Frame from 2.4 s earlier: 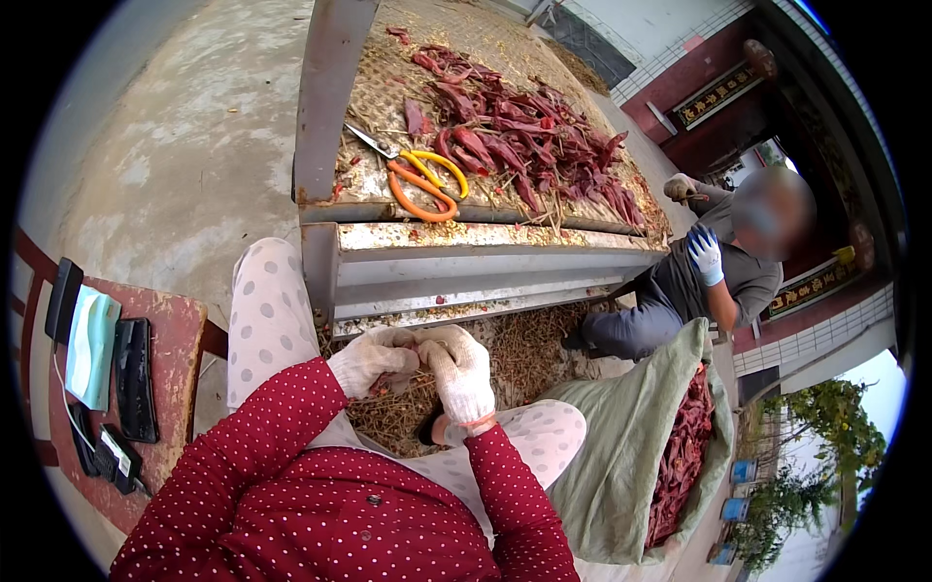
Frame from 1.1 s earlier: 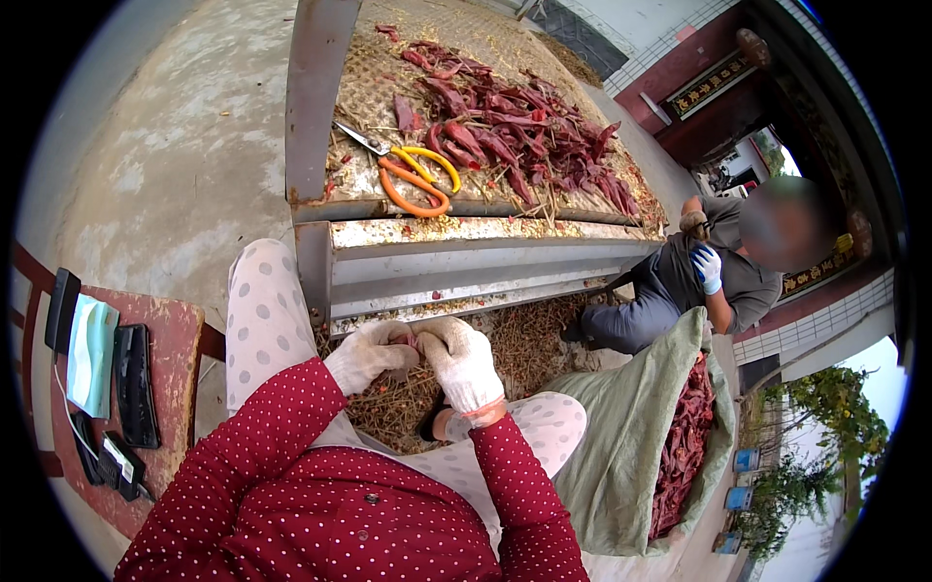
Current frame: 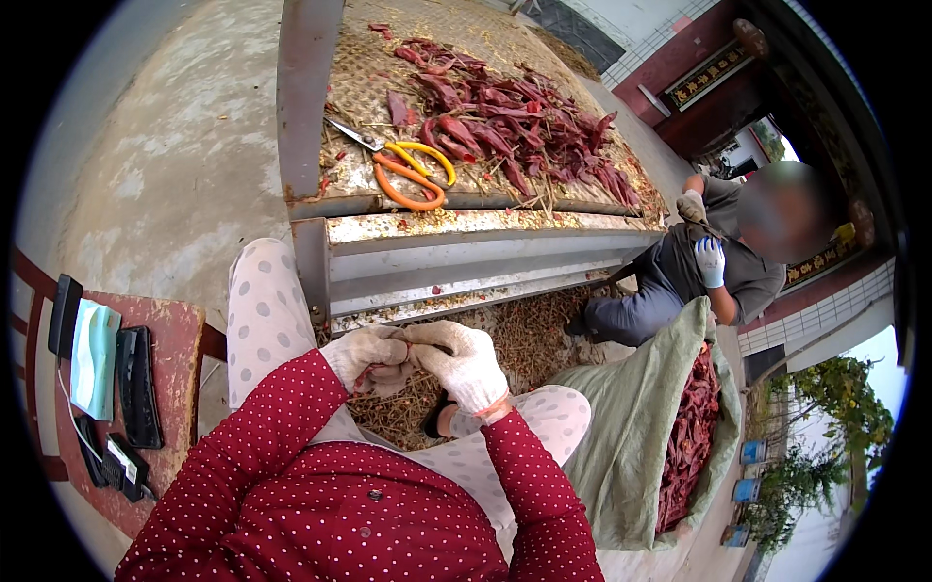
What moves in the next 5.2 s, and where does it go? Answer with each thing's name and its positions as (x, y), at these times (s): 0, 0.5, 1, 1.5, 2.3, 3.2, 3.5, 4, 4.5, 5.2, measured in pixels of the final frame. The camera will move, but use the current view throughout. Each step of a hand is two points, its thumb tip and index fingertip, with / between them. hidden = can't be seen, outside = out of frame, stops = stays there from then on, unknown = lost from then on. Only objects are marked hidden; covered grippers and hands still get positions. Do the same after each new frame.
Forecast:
flat dried red chili pepper: (399, 111) (399, 111) (399, 111) (399, 111) (399, 111) (399, 111) (399, 111) (399, 106) (447, 95) (397, 362)
left hand: (404, 349)/(407, 361) (401, 367)/(410, 368) (408, 370)/(412, 367) (413, 375)/(414, 357) (405, 364)/(409, 355) (403, 372)/(413, 370) (407, 370)/(417, 363) (409, 364)/(417, 359) (424, 350)/(432, 356) (420, 338)/(430, 348)
right hand: (416, 351)/(408, 334) (421, 350)/(409, 341) (422, 358)/(417, 338) (431, 356)/(421, 345) (425, 353)/(423, 351) (419, 352)/(405, 338) (453, 201)/(446, 184) (396, 114)/(409, 119) (471, 109)/(465, 98) (426, 356)/(421, 345)

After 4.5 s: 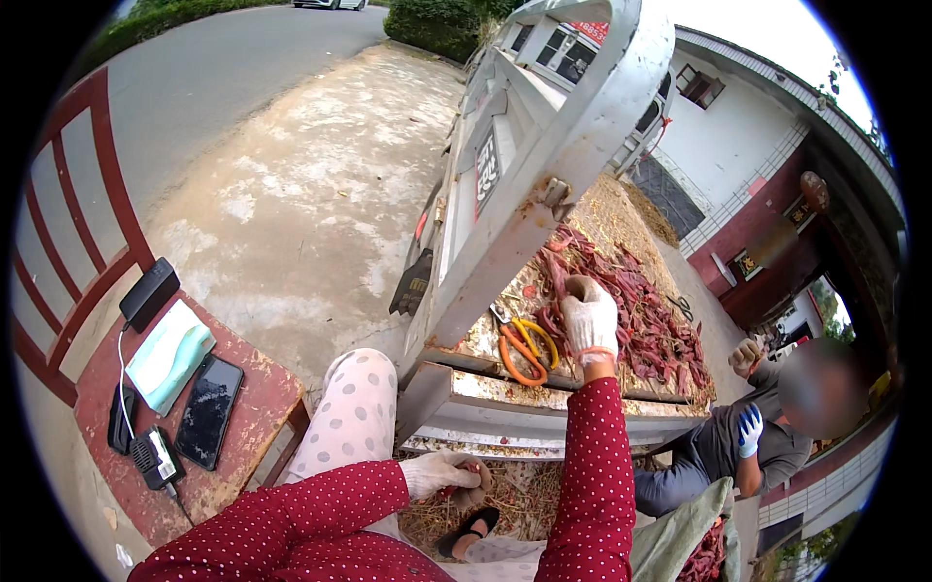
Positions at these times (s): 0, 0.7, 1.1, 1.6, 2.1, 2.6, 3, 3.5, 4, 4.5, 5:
bunch of dried red chili peppers: (466, 473) (451, 483) (455, 485) (445, 474) (445, 475) (444, 472) (445, 471) (443, 470) (458, 467) (448, 464) (443, 456)
flat dried red chili pepper: (558, 276) (454, 487) (456, 490) hidden hidden hidden hidden hidden hidden hidden hidden
dried red chili pepper with pale stem: hidden hidden hidden hidden hidden hidden hidden hidden hidden (585, 369) (493, 444)
left hand: (477, 483)/(481, 488) (477, 472)/(481, 482) (474, 487)/(484, 486) (457, 485)/(472, 478) (461, 482)/(472, 479) (467, 477)/(468, 474) (462, 475)/(466, 473) (466, 471)/(466, 469) (478, 475)/(477, 470) (463, 462)/(467, 460) (457, 448)/(463, 450)
right hand: (572, 293)/(569, 279) (479, 488)/(477, 478) (487, 489)/(489, 470) (488, 483)/(491, 460) (473, 481)/(475, 464) (480, 470)/(472, 474) (487, 459)/(479, 462) (549, 425)/(553, 430) (567, 339)/(574, 333) (594, 377)/(590, 376) (502, 463)/(507, 452)

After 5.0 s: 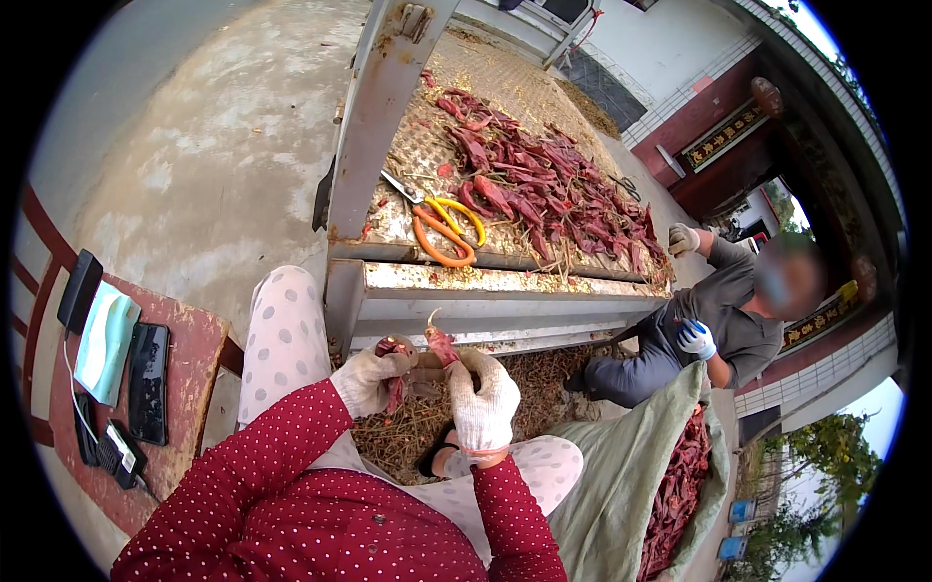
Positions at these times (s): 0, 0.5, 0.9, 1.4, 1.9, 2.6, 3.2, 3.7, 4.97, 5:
bunch of dried red chili peppers: (392, 368) (396, 372) (402, 390) (397, 391) (397, 393) (398, 378) (402, 373) (384, 369) (392, 379) (393, 379)
dried red chili pepper with pale stem: (441, 346) (415, 369) hidden hidden hidden hidden hidden hidden hidden hidden
curved dried red chili pepper: (467, 195) (467, 195) (467, 195) (467, 195) (467, 195) (467, 195) (451, 258) (435, 324) (402, 377) (402, 377)
left hand: (404, 357)/(413, 359) (410, 368)/(411, 355) (419, 380)/(434, 370) (423, 383)/(430, 379) (421, 386)/(425, 383) (413, 384)/(414, 376) (431, 362)/(419, 375) (403, 349)/(421, 352) (404, 364)/(415, 371) (405, 365)/(415, 372)
right hand: (454, 365)/(459, 353) (445, 361)/(443, 350) (423, 385)/(415, 369) (429, 381)/(422, 364) (441, 373)/(427, 370) (508, 238)/(514, 225) (535, 198)/(529, 203) (464, 355)/(463, 344) (429, 370)/(429, 358) (430, 369)/(429, 358)

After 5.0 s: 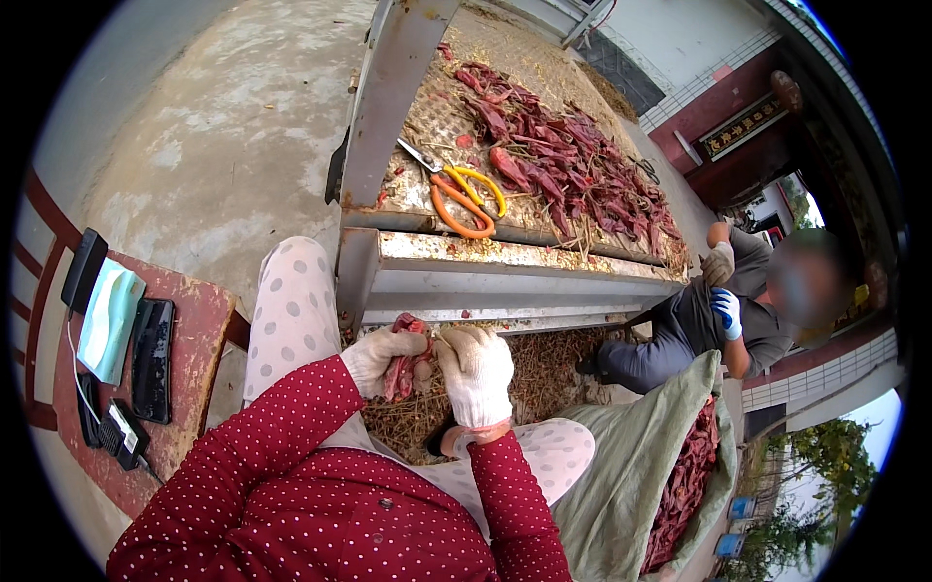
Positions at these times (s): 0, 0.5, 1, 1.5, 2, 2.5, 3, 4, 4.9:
bunch of dried red chili peppers: (403, 355) (402, 358) (402, 359) (405, 356) (407, 357) (396, 352) (395, 349) (390, 339) (402, 349)
plump dried red chili pepper: (508, 166) (508, 166) (508, 166) (508, 166) (508, 166) (528, 149) (568, 146) (466, 234) (429, 346)
left hand: (416, 341)/(426, 348) (419, 343)/(433, 353) (424, 356)/(430, 355) (422, 353)/(435, 349) (428, 361)/(434, 350) (411, 345)/(419, 343) (408, 339)/(420, 338) (398, 321)/(412, 320) (421, 343)/(425, 328)
right hand: (443, 345)/(442, 334) (440, 352)/(434, 334) (440, 340)/(428, 338) (472, 344)/(466, 333) (534, 200)/(539, 188) (536, 169)/(526, 170) (572, 168)/(569, 160) (491, 274)/(485, 251) (464, 337)/(468, 314)

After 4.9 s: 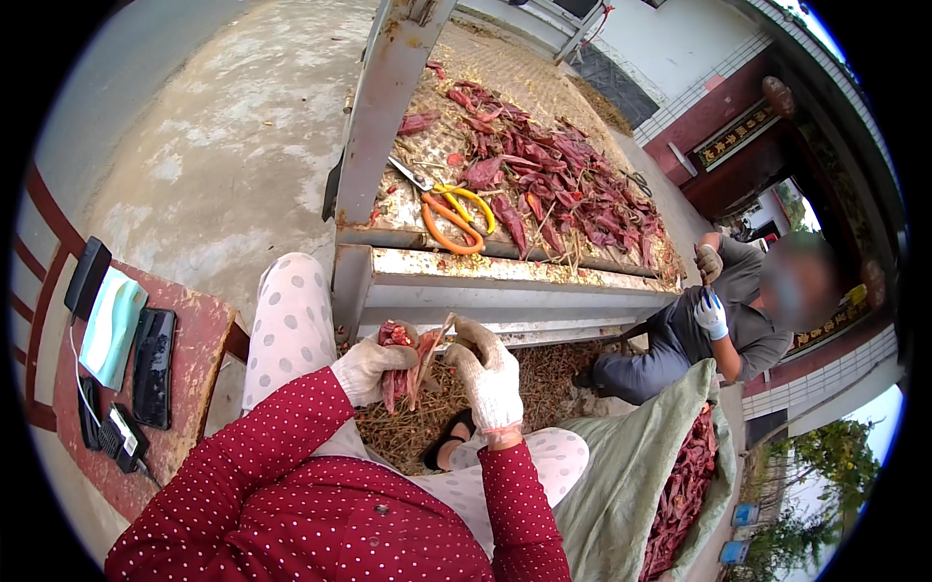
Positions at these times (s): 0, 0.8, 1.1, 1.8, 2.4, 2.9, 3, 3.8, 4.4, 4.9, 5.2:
scissors with orange and yellow handles: (444, 205) (444, 205) (444, 205) (444, 205) (444, 205) (444, 205) (444, 205) (444, 205) (431, 206) (468, 212) (489, 237)
plump dried red chili pepper: (422, 359) (405, 374) hidden hidden hidden hidden hidden hidden hidden hidden hidden
long dark red chili pepper: (511, 223) (511, 223) (511, 223) (511, 223) (526, 222) (441, 338) (429, 345) (415, 349) hidden hidden hidden
left hand: (414, 357)/(418, 342) (420, 380)/(425, 362) (417, 377)/(423, 364) (409, 368)/(413, 357) (403, 354)/(409, 348) (407, 354)/(411, 341) (407, 351)/(407, 336) (401, 352)/(411, 329) stops
right hand: (455, 350)/(460, 328) (431, 359)/(430, 353) (434, 349)/(423, 352) (528, 304)/(521, 288) (535, 237)/(538, 224) (445, 360)/(447, 342) (431, 364)/(437, 346) (440, 322)/(447, 315) (448, 218)/(460, 214) (464, 218)/(484, 226) (491, 238)/(471, 232)

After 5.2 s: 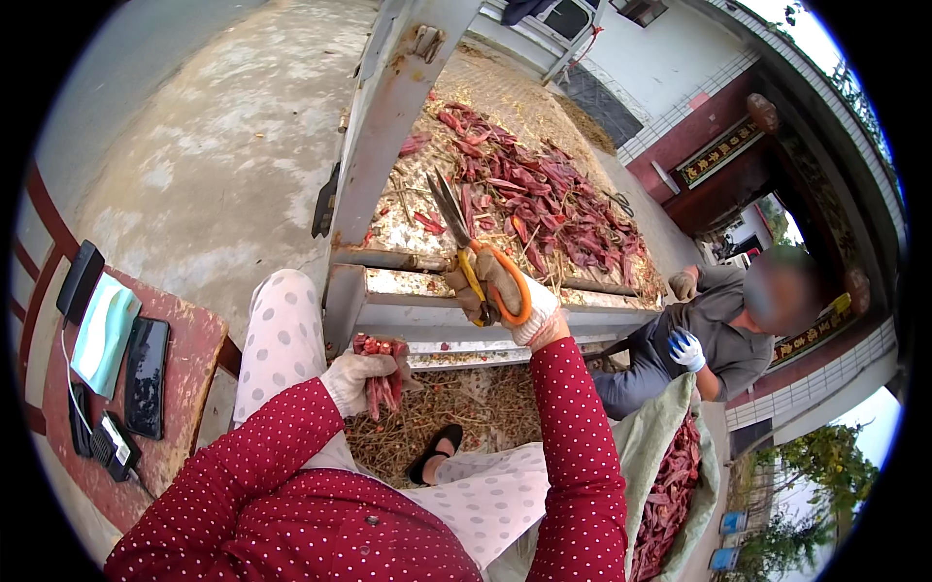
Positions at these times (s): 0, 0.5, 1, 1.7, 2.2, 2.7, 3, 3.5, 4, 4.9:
scissors with orange and yellow handles: (478, 259) (462, 383) (456, 399) (448, 417) (461, 406) (427, 260) (391, 229) (402, 236) stops
bunch of dried red chili peppers: (380, 372) (382, 373) (381, 377) (383, 382) (381, 381) (373, 376) (362, 373) (364, 378) (368, 362) (578, 407)
left hand: (388, 365)/(399, 351) (392, 370)/(397, 353) (395, 386)/(398, 362) (400, 392)/(401, 369) (394, 391)/(399, 368) (379, 384)/(390, 368) (359, 371)/(377, 363) (373, 368)/(404, 349) (370, 357)/(387, 335) (388, 380)/(436, 367)
right hand: (480, 260)/(460, 254) (457, 395)/(476, 372) (446, 417)/(471, 390) (442, 429)/(454, 419) (452, 416)/(467, 410) (417, 257)/(452, 278) (381, 220)/(411, 234) (369, 390)/(379, 330) (356, 390)/(409, 332) (562, 415)/(615, 385)

